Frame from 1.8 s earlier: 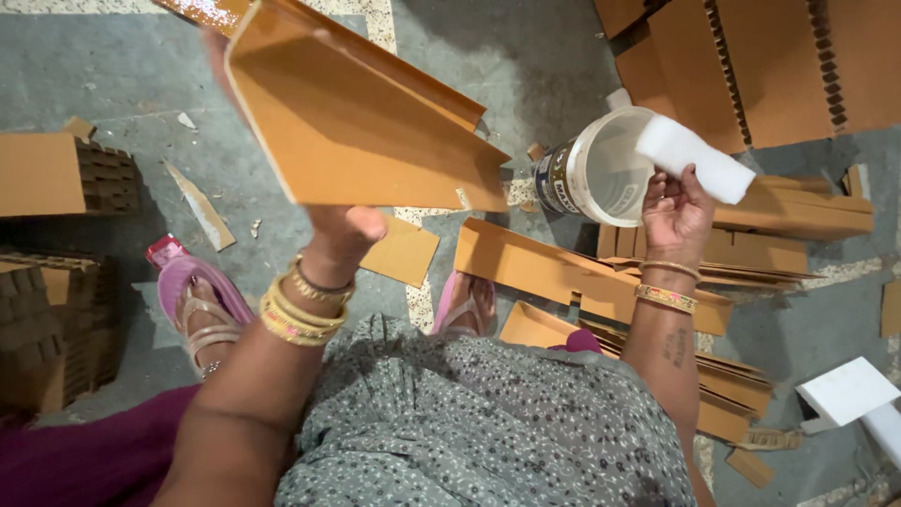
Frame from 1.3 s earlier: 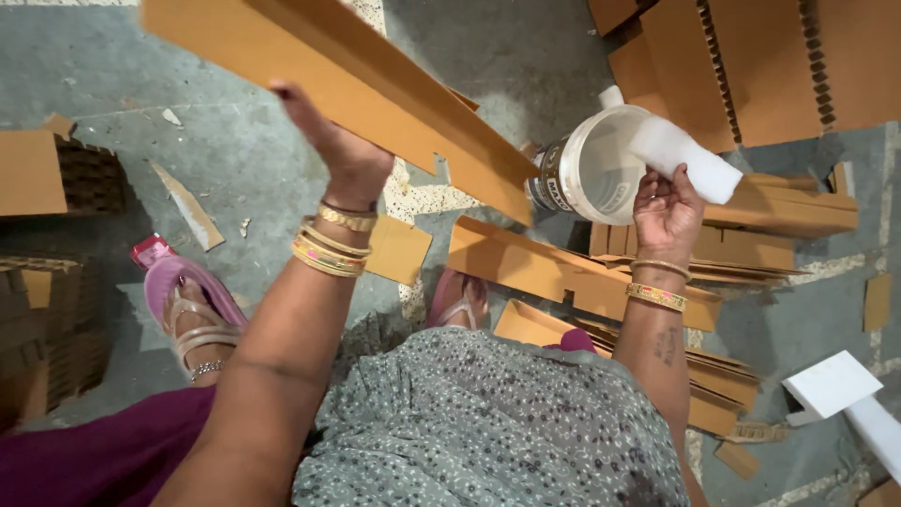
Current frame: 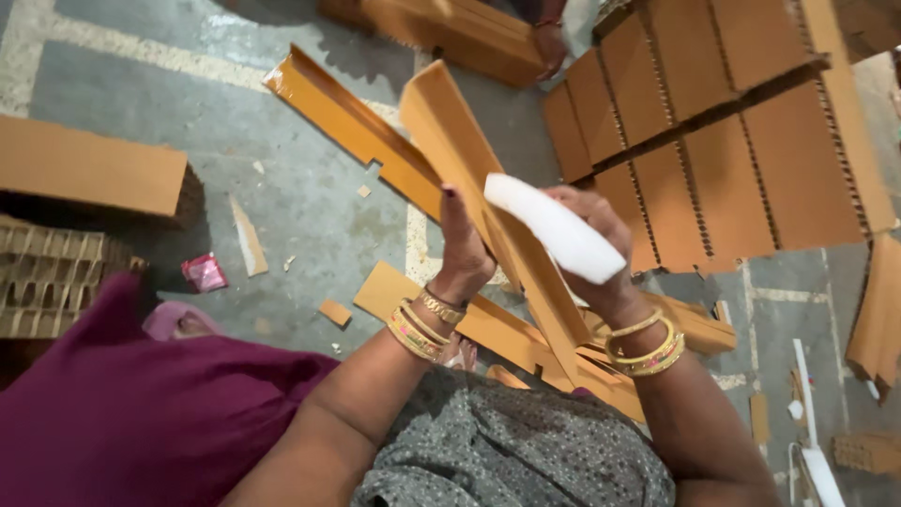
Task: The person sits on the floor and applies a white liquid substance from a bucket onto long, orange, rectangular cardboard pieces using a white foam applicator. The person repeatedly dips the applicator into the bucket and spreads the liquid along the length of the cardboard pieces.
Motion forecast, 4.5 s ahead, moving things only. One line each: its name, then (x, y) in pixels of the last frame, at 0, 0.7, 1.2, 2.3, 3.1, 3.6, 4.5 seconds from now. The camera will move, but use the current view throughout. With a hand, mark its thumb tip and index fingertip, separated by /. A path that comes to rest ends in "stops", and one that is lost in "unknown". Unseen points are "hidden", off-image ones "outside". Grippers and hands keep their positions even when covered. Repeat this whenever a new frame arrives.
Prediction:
long orange notched cardboard angle: (500, 211) (488, 223) (472, 188) (477, 198) (450, 180) (424, 190) (405, 191)
white foam applicator: (556, 225) (498, 190) (513, 250) (508, 154) (485, 222) (490, 253) (518, 263)
left hand: (443, 192)/(489, 169) (438, 194)/(467, 155) (443, 198)/(467, 151) (474, 219)/(468, 139) (427, 203)/(447, 135) (353, 174)/(398, 138) (276, 168)/(308, 121)
right hand: (534, 229)/(559, 214) (486, 196)/(484, 161) (517, 248)/(498, 228) (505, 157)/(490, 118) (491, 222)/(468, 193) (499, 259)/(474, 229) (513, 270)/(516, 239)

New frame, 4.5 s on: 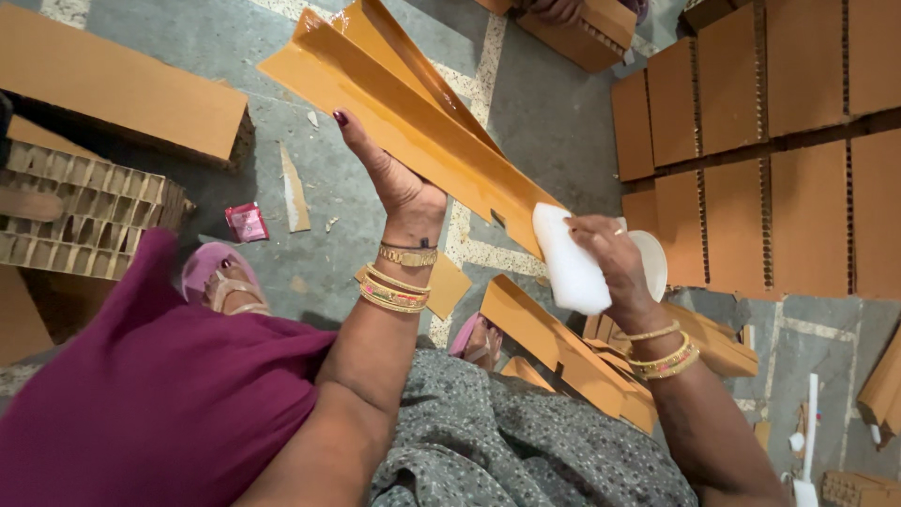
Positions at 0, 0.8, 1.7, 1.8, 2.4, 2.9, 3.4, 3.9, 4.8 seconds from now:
long orange notched cardboard angle: (465, 166) (459, 155) (434, 161) (438, 161) (424, 145) (432, 167) (414, 157) (433, 161) (416, 154)
white foam applicator: (569, 259) (553, 245) (560, 249) (533, 244) (466, 190) (536, 251) (609, 264) (559, 249) (597, 260)
left hand: (339, 123)/(373, 75) (335, 130)/(369, 82) (269, 132)/(273, 80) (308, 142)/(312, 87) (375, 148)/(399, 102) (264, 122)/(270, 75) (207, 125)/(180, 84) (226, 130)/(233, 70) (204, 137)/(178, 89)
right hand: (560, 264)/(572, 234) (550, 243)/(563, 216) (545, 245)/(545, 210) (524, 234)/(520, 201) (459, 190)/(449, 148) (544, 245)/(530, 217) (600, 250)/(614, 237) (564, 237)/(577, 220) (598, 247)/(605, 238)

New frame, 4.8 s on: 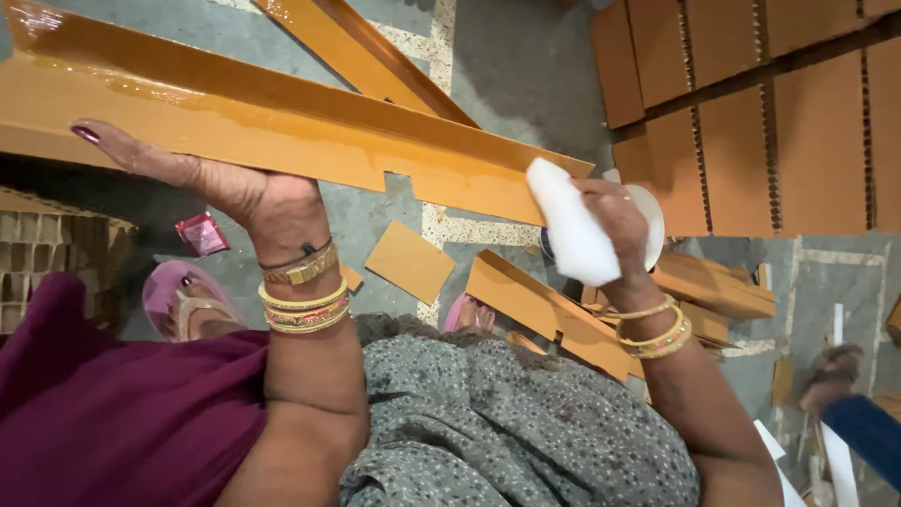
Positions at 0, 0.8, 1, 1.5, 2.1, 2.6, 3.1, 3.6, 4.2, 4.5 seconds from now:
long orange notched cardboard angle: (366, 141) (371, 147) (369, 147) (391, 148) (379, 147) (393, 162) (386, 162) (377, 159) (405, 138) (429, 96)
white foam applicator: (573, 225) (632, 194) (629, 191) (633, 149) (669, 187) (668, 191) (722, 195) (707, 199) (644, 189) (778, 206)
left hand: (126, 159)/(93, 112) (121, 146)/(99, 94) (113, 146)/(96, 91) (222, 135)/(136, 126) (136, 154)/(113, 106) (158, 110)/(195, 49) (150, 114)/(179, 57) (137, 123)/(159, 63) (141, 155)/(163, 49) (150, 108)/(203, 30)
right hand: (573, 211)/(578, 201) (611, 204)/(623, 189) (613, 202)/(623, 185) (621, 169)/(638, 151) (642, 198)/(664, 177) (667, 190)/(648, 186) (725, 189)/(697, 186) (705, 202)/(705, 183) (640, 202)/(639, 182) (726, 225)/(777, 194)

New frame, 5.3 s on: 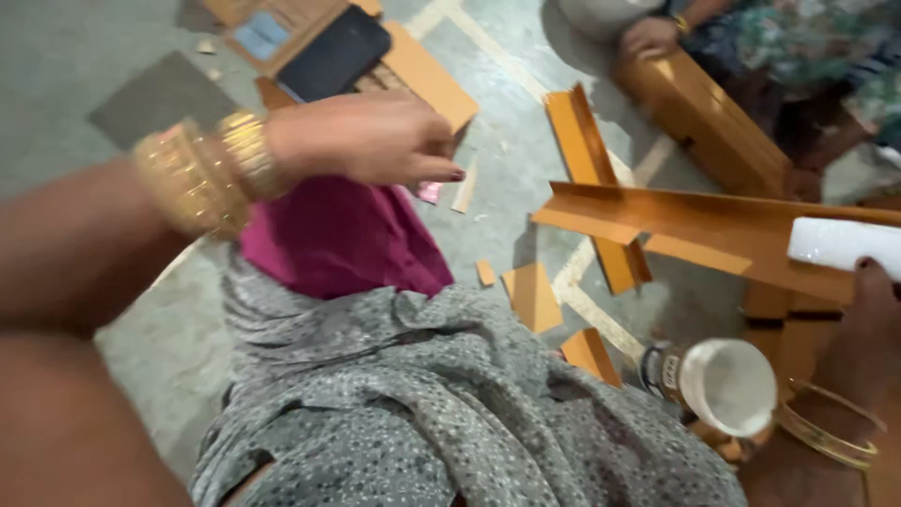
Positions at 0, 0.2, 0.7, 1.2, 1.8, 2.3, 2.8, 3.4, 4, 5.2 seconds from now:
long orange notched cardboard angle: (690, 228) (686, 197) (698, 191) (673, 207) (705, 256) (694, 212) (670, 166) (646, 158) (657, 163) (630, 188)
white foam applicator: (852, 246) (830, 189) (845, 175) (841, 201) outside (825, 422) (830, 405) (769, 359) (668, 329) (751, 406)
left hand: (457, 176)/(428, 169) (332, 270)/(346, 224) (270, 182)/(368, 172) (601, 129)/(611, 82) (592, 328)/(592, 333) (682, 269)/(739, 216) (670, 176)/(700, 154) (650, 122)/(674, 148) (676, 160)/(669, 158) (643, 173)/(644, 173)
right hand: (857, 214)/(872, 198) (837, 199)/(846, 182) (845, 191)/(849, 177) (805, 222)/(815, 224) (884, 394)/outside (802, 419)/(810, 412) (809, 405)/(810, 396) (737, 339)/(764, 328) (657, 316)/(678, 280) (733, 409)/(740, 411)

